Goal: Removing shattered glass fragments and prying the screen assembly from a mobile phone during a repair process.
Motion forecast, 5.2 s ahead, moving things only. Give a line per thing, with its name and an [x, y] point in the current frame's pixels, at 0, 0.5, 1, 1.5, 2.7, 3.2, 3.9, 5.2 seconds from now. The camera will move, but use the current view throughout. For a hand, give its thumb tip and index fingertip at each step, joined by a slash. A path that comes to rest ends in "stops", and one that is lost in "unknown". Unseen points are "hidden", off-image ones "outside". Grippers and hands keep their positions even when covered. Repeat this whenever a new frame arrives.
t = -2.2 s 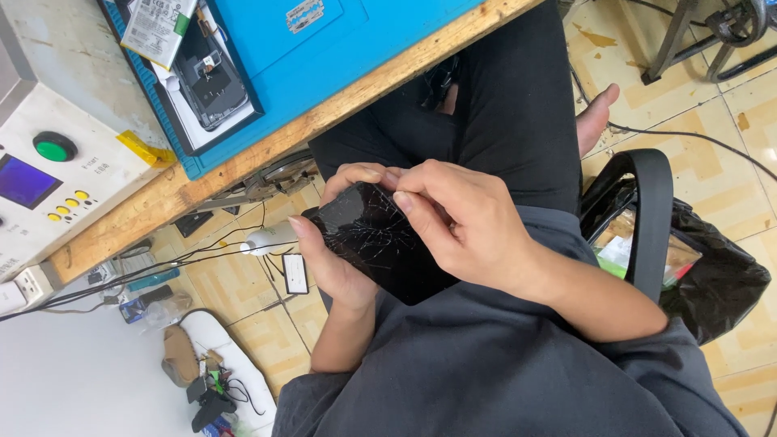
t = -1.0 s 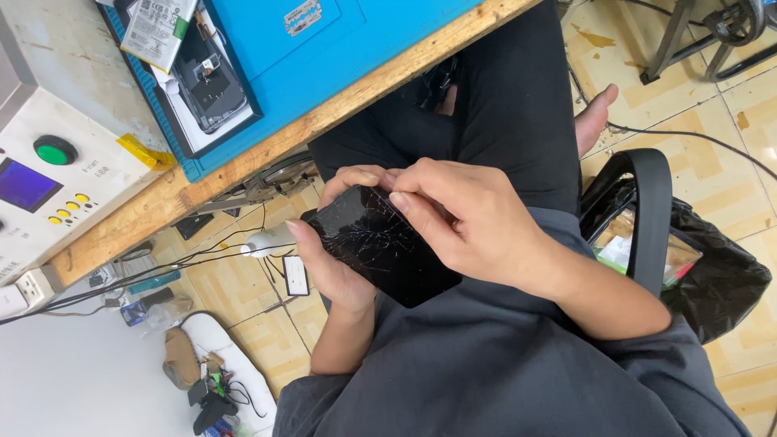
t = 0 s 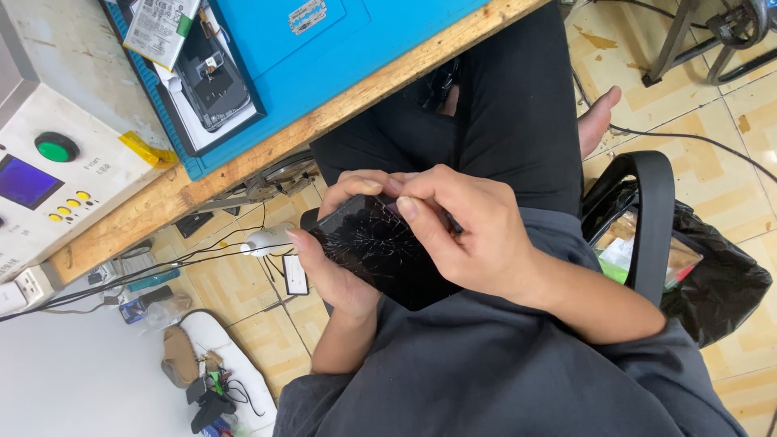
left hand: [292, 231]/[380, 198] [302, 239]/[396, 207] [300, 244]/[388, 204] [303, 238]/[394, 204] [299, 248]/[387, 210] [298, 249]/[385, 210] [296, 249]/[383, 210] [299, 237]/[389, 203]
right hand: [407, 203]/[404, 208] [412, 214]/[420, 216] [413, 219]/[418, 223] [408, 210]/[415, 216] [410, 211]/[411, 220] [412, 209]/[411, 221] [414, 210]/[412, 223] [403, 207]/[408, 212]

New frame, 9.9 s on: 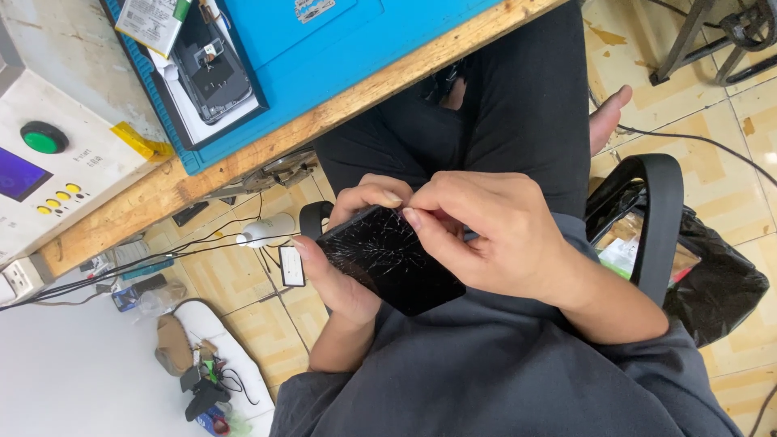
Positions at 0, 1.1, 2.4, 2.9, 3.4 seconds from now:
black phone with cracked screen: [392, 259] [395, 257] [373, 251] [354, 265] [283, 219]
small pink pry pick: hidden hidden hidden [406, 224] [357, 168]
left hand: [298, 239]/[397, 211] [301, 230]/[399, 206] [284, 224]/[383, 191] [272, 211]/[376, 185] [176, 180]/[246, 125]
right hand: [408, 209]/[425, 224] [411, 205]/[422, 218] [402, 194]/[412, 220] [404, 211]/[416, 232] [350, 154]/[388, 172]

